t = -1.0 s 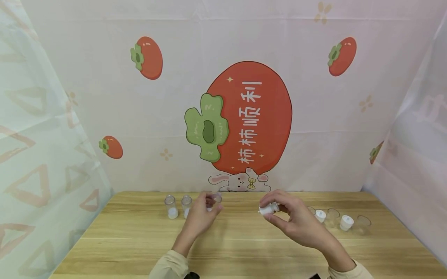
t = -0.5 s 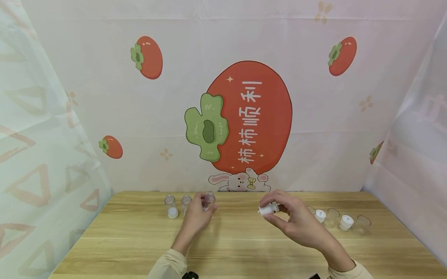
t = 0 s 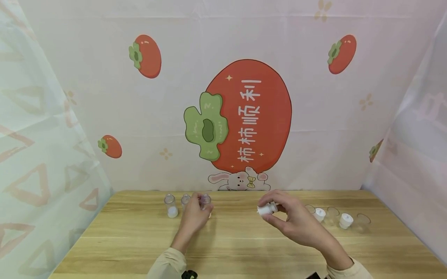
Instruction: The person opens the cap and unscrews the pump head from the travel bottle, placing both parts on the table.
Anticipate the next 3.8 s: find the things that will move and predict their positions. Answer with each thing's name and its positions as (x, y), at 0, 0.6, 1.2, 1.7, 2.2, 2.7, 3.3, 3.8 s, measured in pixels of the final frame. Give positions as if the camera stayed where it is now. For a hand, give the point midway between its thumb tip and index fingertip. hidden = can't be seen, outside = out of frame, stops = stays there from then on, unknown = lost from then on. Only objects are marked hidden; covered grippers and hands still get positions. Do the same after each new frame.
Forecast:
white pump head: (267, 208) (264, 213) (266, 214) (269, 213) (272, 209) (283, 207) (290, 210) (291, 211)
left hand: (205, 202) (203, 203) (202, 205) (203, 203) (203, 194) (207, 192) stops
right hand: (258, 215) (255, 218) (256, 219) (258, 215) (266, 210) (278, 209) (285, 210) (287, 211)

